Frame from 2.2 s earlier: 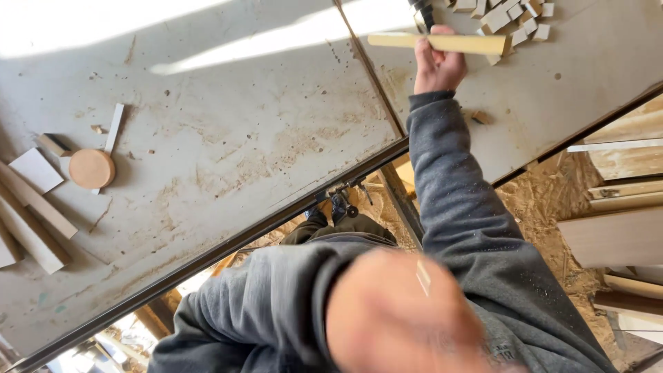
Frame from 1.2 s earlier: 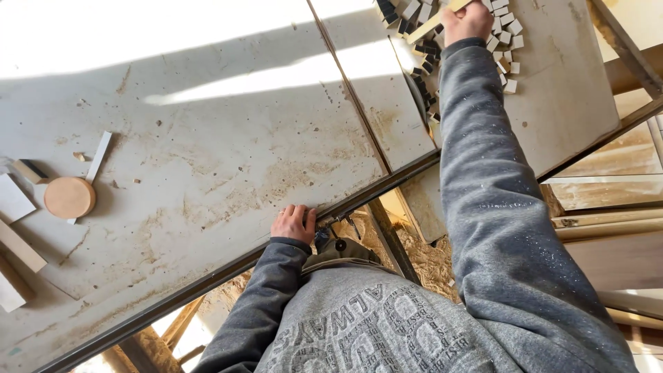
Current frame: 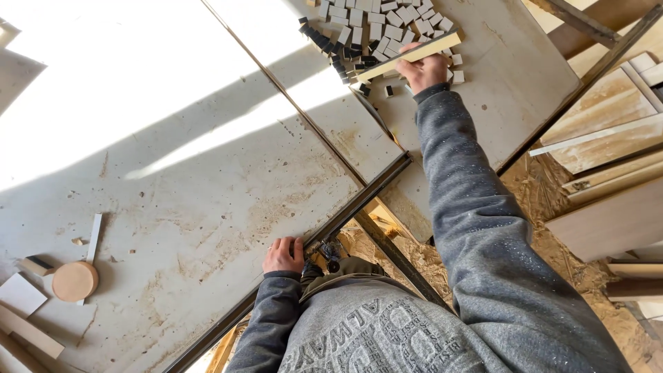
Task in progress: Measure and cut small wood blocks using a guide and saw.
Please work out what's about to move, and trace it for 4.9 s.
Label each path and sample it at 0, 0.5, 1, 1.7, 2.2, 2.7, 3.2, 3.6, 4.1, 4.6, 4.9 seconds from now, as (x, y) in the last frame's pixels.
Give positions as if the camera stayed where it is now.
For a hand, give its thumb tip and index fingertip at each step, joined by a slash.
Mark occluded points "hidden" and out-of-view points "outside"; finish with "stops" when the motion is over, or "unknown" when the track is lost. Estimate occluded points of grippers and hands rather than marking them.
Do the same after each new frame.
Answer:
wood strip with black edge: (408, 57) (401, 39) (411, 66) (383, 40) (386, 41) (369, 22) (365, 9) (354, 14) (343, 10) (345, 209) (339, 207)
left hand: (299, 239)/(294, 241) (300, 239)/(294, 241) (300, 239)/(294, 242) (299, 238)/(294, 241) (299, 239)/(294, 242) (300, 239)/(294, 242) (300, 239)/(294, 241) (299, 238)/(293, 242) (299, 237)/(294, 240) (295, 243)/(279, 229) (308, 239)/(299, 228)
right hand: (400, 62)/(402, 52) (394, 41)/(394, 33) (402, 75)/(400, 69) (378, 43)/(377, 37) (378, 45)/(378, 38) (365, 21)/(364, 16) (362, 7)/(362, 2) (350, 15)/(349, 10) (344, 8)/(345, 5) (349, 201)/(346, 202) (337, 204)/(333, 202)

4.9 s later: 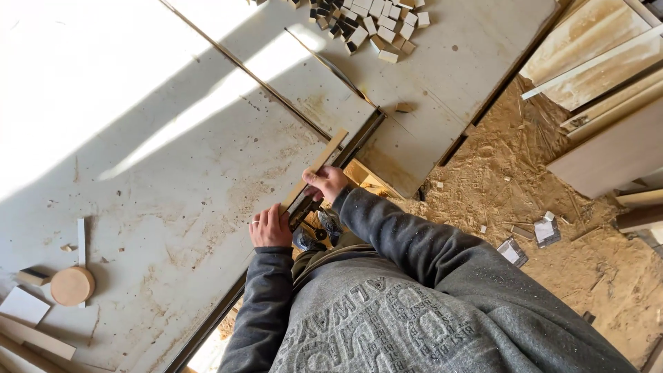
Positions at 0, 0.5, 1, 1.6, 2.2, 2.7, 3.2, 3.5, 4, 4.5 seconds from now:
wood strip with black edge: (312, 174) (325, 164) (339, 159) (340, 154) (341, 145) (342, 141) (333, 131) (323, 126) (324, 129) (348, 146)
sliding saw table with guide fence: (161, 192) (161, 192) (174, 200) (173, 201) (167, 196) (175, 200) (167, 191) (158, 186) (159, 189) (179, 200)
left hand: (287, 212)/(277, 202) (301, 197)/(295, 186) (313, 182)/(310, 180) (321, 191)/(313, 169) (329, 187)/(317, 167) (329, 184)/(315, 167) (321, 173)/(306, 156) (313, 166)/(299, 149) (314, 169)/(302, 152) (332, 191)/(323, 168)
right hand: (307, 170)/(306, 170) (312, 173)/(319, 168) (328, 154)/(334, 152) (326, 150)/(333, 149) (329, 147)/(335, 147) (329, 145)/(335, 145) (320, 132)/(325, 133) (313, 124)/(318, 126) (313, 127)/(319, 128) (335, 148)/(341, 149)

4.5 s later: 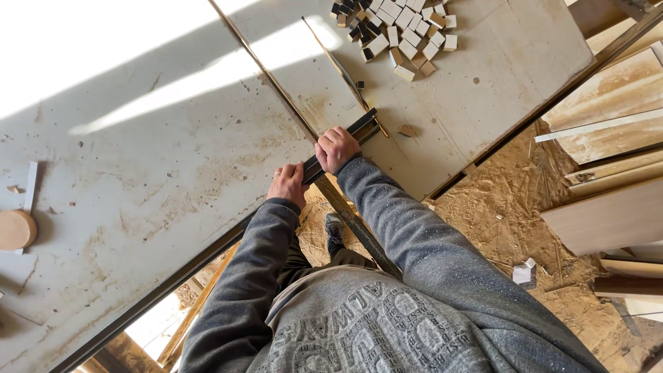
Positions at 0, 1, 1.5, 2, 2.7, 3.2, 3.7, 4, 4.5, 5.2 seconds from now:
wood strip with black edge: (331, 146) (331, 132) (316, 118) (327, 130) (351, 152) (349, 149) (346, 138) (339, 128) (329, 119) (355, 155)
sliding saw table with guide fence: (135, 161) (132, 154) (122, 139) (130, 150) (147, 165) (147, 168) (146, 162) (139, 153) (131, 144) (152, 176)
left hand: (306, 189)/(301, 162) (300, 175)/(299, 148) (291, 159)/(291, 132) (300, 172)/(300, 147) (312, 201)/(319, 171) (309, 196)/(318, 169) (305, 185)/(314, 160) (299, 176)/(308, 150) (294, 168)/(301, 140) (320, 200)/(325, 176)
right hand: (317, 144)/(323, 147) (312, 130)/(318, 133) (302, 113)/(308, 115) (311, 129)/(318, 131) (328, 155)/(334, 158) (327, 152)/(333, 156) (322, 142)/(329, 146) (316, 132)/(322, 135) (308, 122)/(313, 123) (331, 159)/(338, 161)

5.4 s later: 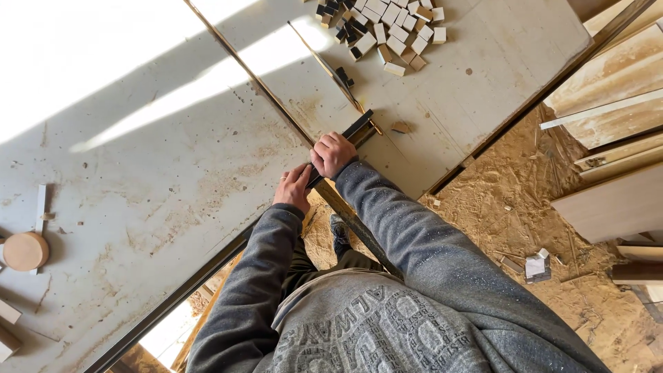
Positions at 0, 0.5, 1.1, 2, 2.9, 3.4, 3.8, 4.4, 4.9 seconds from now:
wood strip with black edge: (341, 140) (338, 130) (326, 116) (318, 114) (345, 138) (337, 125) (328, 115) (312, 103) (330, 125)
sliding saw table with guide fence: (137, 174) (133, 169) (126, 163) (122, 153) (135, 175) (130, 168) (125, 162) (116, 149) (129, 168)
left hand: (305, 192)/(310, 165) (301, 182)/(306, 158) (290, 167)/(295, 143) (287, 162)/(291, 137) (309, 187)/(317, 162) (302, 177)/(310, 149) (295, 168)/(303, 140) (282, 152)/(290, 126) (300, 172)/(307, 150)
right hand: (313, 150)/(319, 151) (307, 143)/(314, 146) (295, 126)/(302, 130) (291, 121)/(298, 123) (312, 153)/(320, 154) (303, 139)/(310, 141) (295, 129)/(303, 131) (280, 111)/(289, 114) (299, 135)/(308, 138)

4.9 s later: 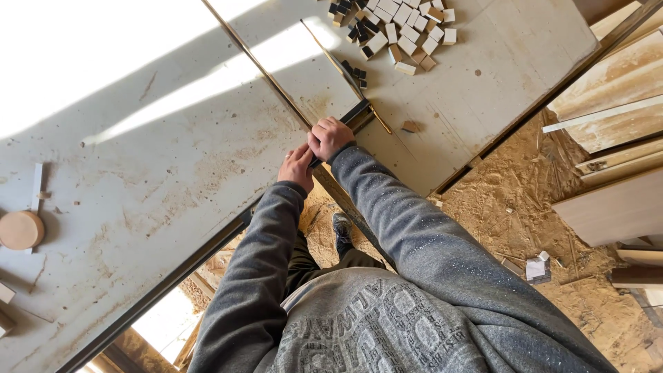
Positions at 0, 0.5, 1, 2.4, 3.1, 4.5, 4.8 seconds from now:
wood strip with black edge: (341, 122) (344, 129) (322, 132) (356, 174) (401, 29) (409, 74) (397, 52)
sliding saw table with guide fence: (137, 160) (139, 158) (146, 150) stops
left hand: (309, 168)/(317, 147) (320, 160)/(317, 146) (306, 159)/(302, 156) (331, 200)/(328, 192) (286, 170)/(276, 164) stops
right hand: (310, 132)/(318, 135) (317, 140)/(321, 136) (355, 180)/(357, 181) (392, 182)/(391, 168) (405, 18)/(408, 11) (408, 70)/(409, 65) (396, 53)/(400, 45)

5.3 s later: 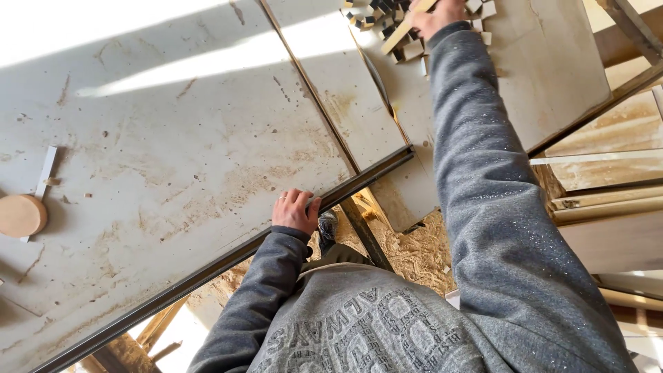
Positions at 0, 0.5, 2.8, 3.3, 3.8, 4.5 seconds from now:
wood strip with black edge: (408, 24) outside hidden hidden (354, 202) (125, 278)
left hand: (317, 198)/(310, 196) (319, 197)/(311, 196) (314, 190)/(307, 187) (308, 192)/(302, 192) (312, 213)/(290, 192) (151, 300)/(136, 298)
right hand: (420, 16)/outside outside unknown

